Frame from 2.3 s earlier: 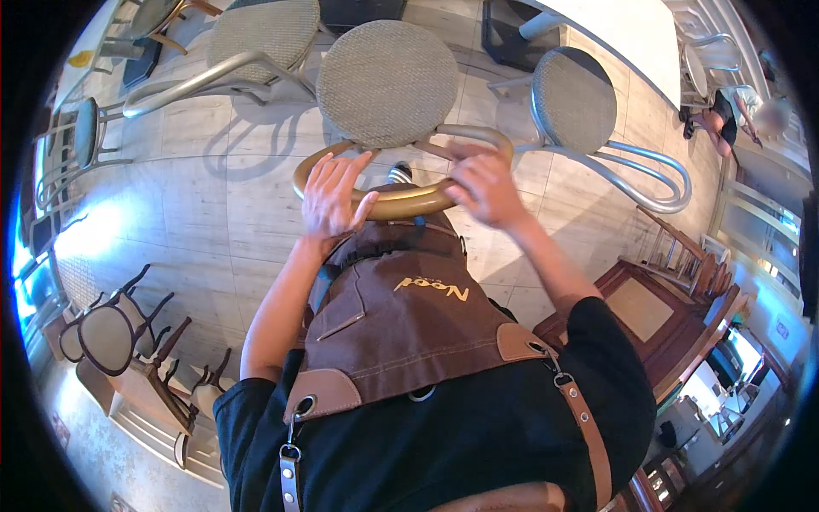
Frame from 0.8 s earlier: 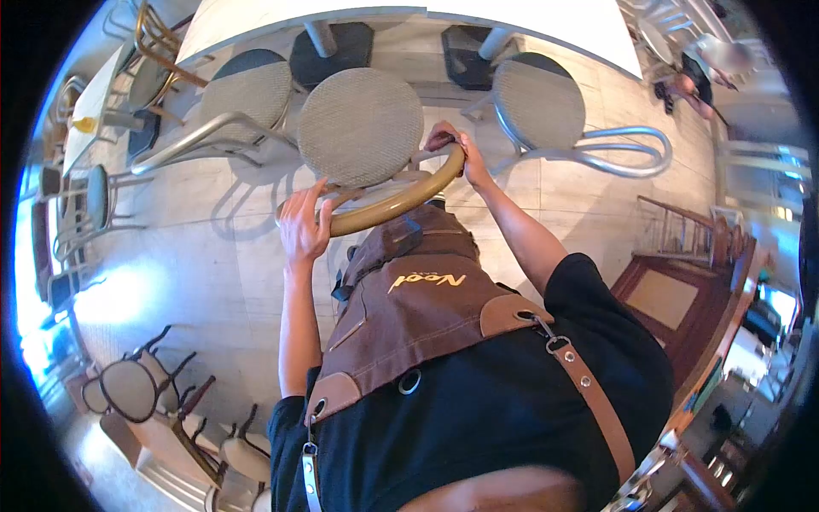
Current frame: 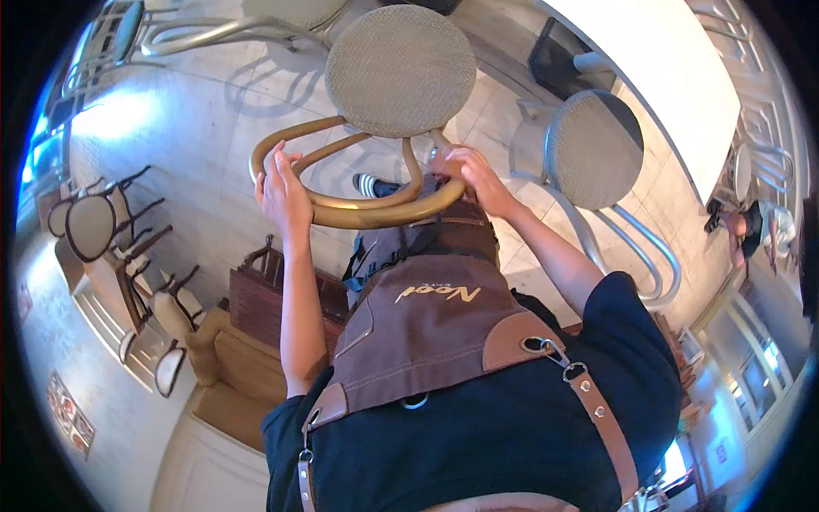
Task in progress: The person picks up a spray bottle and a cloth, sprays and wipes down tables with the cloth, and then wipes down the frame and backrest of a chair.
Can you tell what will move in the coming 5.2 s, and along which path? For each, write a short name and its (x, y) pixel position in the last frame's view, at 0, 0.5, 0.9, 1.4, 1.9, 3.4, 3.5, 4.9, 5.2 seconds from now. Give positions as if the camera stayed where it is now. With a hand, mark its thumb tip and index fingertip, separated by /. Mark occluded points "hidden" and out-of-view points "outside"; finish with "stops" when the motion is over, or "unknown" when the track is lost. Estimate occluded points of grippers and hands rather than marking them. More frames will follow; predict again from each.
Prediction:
gold-framed chair with round woven seat: (390, 115) (374, 93) (367, 85) (369, 84) (367, 81) (310, 164) (310, 169) (318, 82) (323, 75)
brown cleaning cloth: (447, 166) (431, 147) (437, 138) (428, 169) (405, 143) (326, 189) (303, 173) (348, 145) (355, 150)
left hand: (279, 157)/(285, 144) (276, 149)/(283, 143) (274, 152)/(282, 147) (275, 154)/(282, 148) (275, 156)/(283, 151) (254, 190)/(262, 164) (245, 191)/(256, 164) (253, 169)/(251, 150) (252, 166)/(248, 148)
right hand: (456, 168)/(444, 157) (429, 134)/(426, 142) (445, 129)/(434, 127) (437, 158)/(423, 159) (415, 142)/(404, 139) (324, 214)/(328, 185) (301, 195)/(304, 169) (348, 138)/(337, 143) (358, 137)/(351, 143)

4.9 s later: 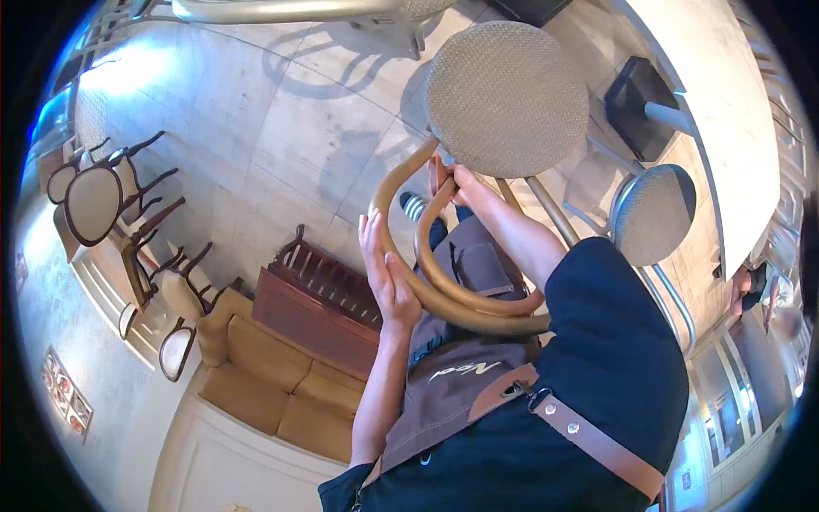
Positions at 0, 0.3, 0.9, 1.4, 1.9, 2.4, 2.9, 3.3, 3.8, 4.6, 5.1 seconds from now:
gold-framed chair with round woven seat: (491, 151) (494, 149) (491, 152) (493, 147) (491, 150) (499, 144) (490, 126) (509, 124) (555, 117) (563, 121) (573, 120)
brown cleaning cloth: (442, 177) (445, 180) (419, 154) (405, 149) (378, 218) (495, 303) (581, 250) (589, 262) (628, 251) (558, 184) (618, 299)
left hand: (388, 252)/(378, 216) (386, 248)/(371, 212) (388, 250)/(364, 214) (383, 252)/(349, 222) (375, 269)/(335, 247) (362, 262)/(335, 222) (398, 195)/(396, 181) (433, 174)/(426, 153) (517, 123)/(511, 108) (532, 119)/(537, 96) (555, 250)/(594, 239)
right hand: (442, 167)/(430, 171) (450, 166)/(441, 171) (419, 135)/(413, 138) (400, 160)/(394, 156) (372, 212)/(366, 210) (524, 326)/(513, 307) (593, 246)/(582, 234) (601, 256)/(597, 239) (639, 248)/(638, 230) (541, 221)/(570, 200) (628, 305)/(641, 293)

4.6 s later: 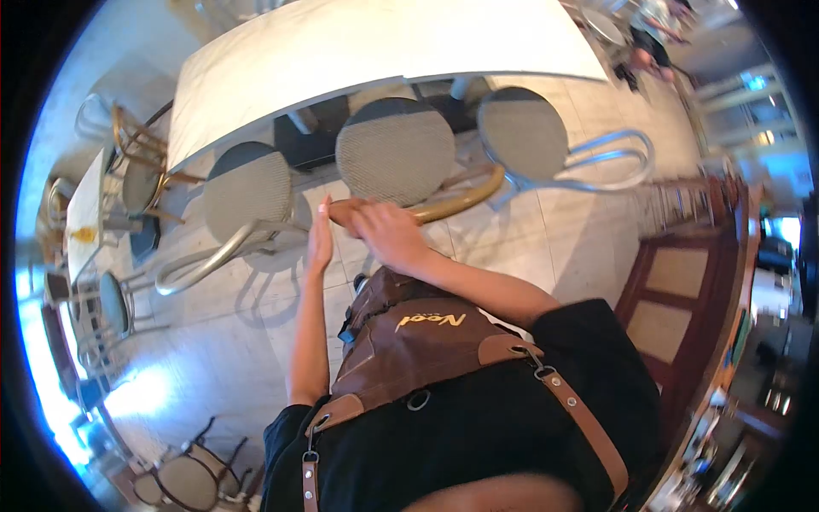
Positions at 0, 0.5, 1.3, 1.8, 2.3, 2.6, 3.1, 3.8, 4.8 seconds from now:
gold-framed chair with round woven seat: (399, 177) (394, 171) (397, 173) (427, 168) stops
brown cleaning cloth: (348, 212) (483, 201) (535, 234) (594, 309) (646, 323) (661, 271) (645, 155) (629, 133) (648, 147)
left hand: (325, 206)/(328, 194) (392, 232)/(390, 206) (389, 236)/(389, 208) (608, 275)/(600, 265) (661, 326)/(661, 321) (683, 258)/(684, 251) (631, 192)/(631, 166) (628, 179)/(616, 168) (608, 184)/(595, 172)
right hand: (368, 232)/(362, 210) (493, 193)/(484, 179) (559, 239)/(552, 222) (615, 315)/(607, 293) (638, 327)/(644, 318) (659, 280)/(659, 276) (653, 177)/(651, 166) (627, 126)/(623, 132) (652, 148)/(645, 146)

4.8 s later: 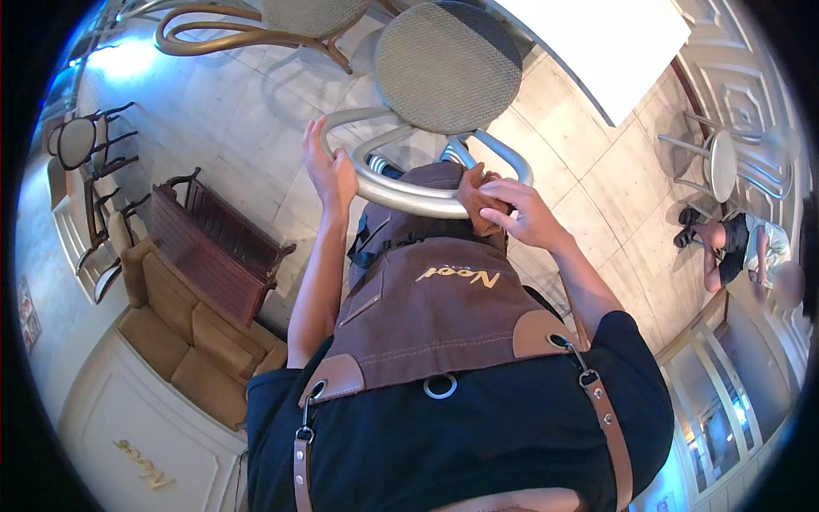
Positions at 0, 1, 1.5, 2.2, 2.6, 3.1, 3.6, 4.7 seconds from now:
brown cleaning cloth: (479, 201) (369, 203) (370, 201) (360, 188) (417, 202) (408, 199) (397, 203) (371, 190)
left hand: (337, 152)/(325, 119) (314, 168)/(307, 140) (327, 173)/(320, 141) (326, 176)/(319, 143) (333, 175)/(312, 148) (329, 177)/(310, 155) stops
right hand: (481, 212)/(479, 195) (356, 186)/(373, 180) (354, 193)/(376, 181) (370, 206)/(372, 188) (375, 175)/(386, 183) (368, 180)/(374, 197) (385, 191)/(379, 185) (379, 213)/(374, 182)

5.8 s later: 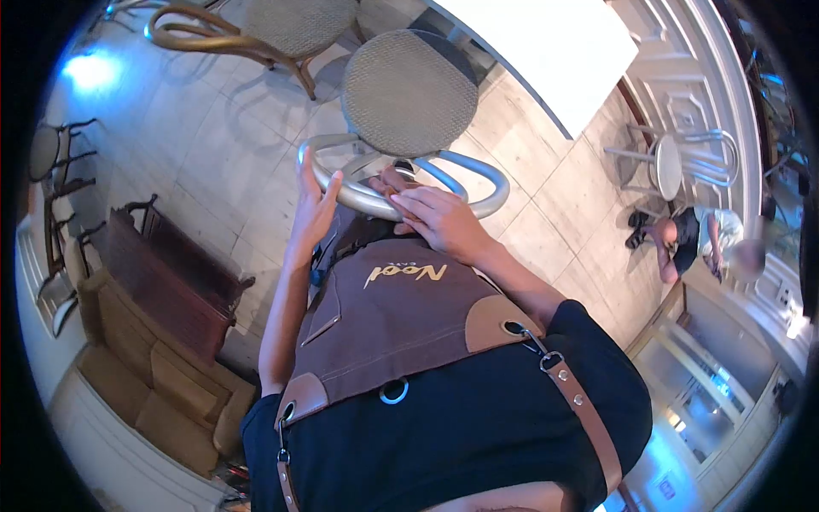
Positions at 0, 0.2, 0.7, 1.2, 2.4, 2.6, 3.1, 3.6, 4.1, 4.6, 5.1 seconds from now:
silver-framed chair with round woven seat: (407, 131) (413, 129) (416, 123) (400, 146) (410, 127) (407, 120) (396, 117) (395, 123) (384, 141) (385, 127) (376, 111)
brown cleaning cloth: (397, 192) (456, 209) (460, 216) (439, 242) (451, 188) (437, 172) (437, 174) (446, 183) (418, 155) (408, 193) (404, 184)
left hand: (335, 174)/(309, 148) (336, 174)/(307, 146) (336, 171)/(296, 155) (327, 186)/(286, 164) (319, 197)/(285, 166) (319, 199)/(283, 164) (321, 198)/(283, 164) (320, 197)/(284, 164) (323, 189)/(287, 165) (321, 194)/(283, 168) (319, 196)/(282, 165)
right hand: (409, 224)/(400, 198) (458, 219)/(454, 199) (466, 206)/(466, 199) (448, 221)/(451, 220) (447, 183)/(439, 184) (427, 173)/(420, 173) (428, 179)/(430, 181) (441, 183)/(440, 190) (434, 180)/(431, 179) (407, 189)/(408, 188) (401, 180)/(398, 183)

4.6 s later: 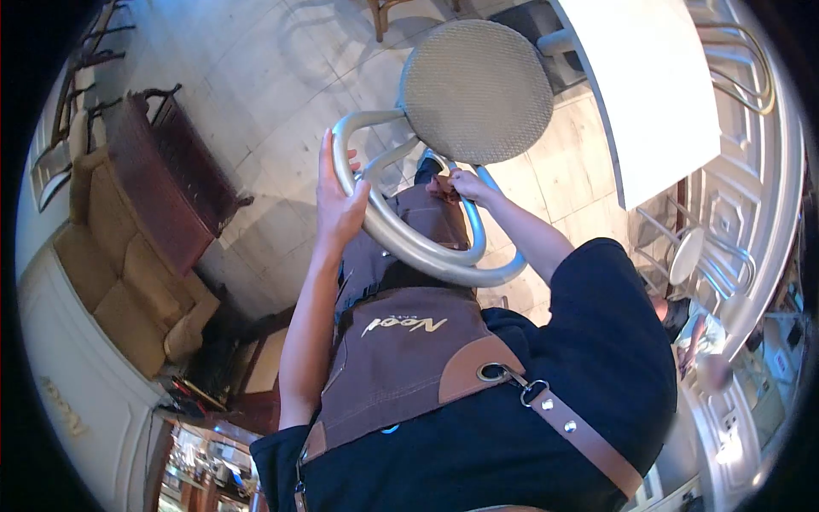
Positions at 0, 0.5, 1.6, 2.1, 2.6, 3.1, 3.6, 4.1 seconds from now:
silver-framed chair with round woven seat: (461, 134) (458, 110) (460, 136) (443, 167) (451, 169) (465, 144) (472, 112) (467, 107)
brown cleaning cloth: (444, 187) (441, 172) (449, 184) (467, 218) (394, 251) (379, 171) (398, 144) (357, 105)
right hand: (444, 183)/(446, 182) (440, 166)/(435, 168) (444, 193)/(446, 189) (467, 238)/(476, 236) (386, 210)/(379, 229) (371, 152)/(360, 156) (401, 138)/(396, 137) (358, 130)/(352, 111)

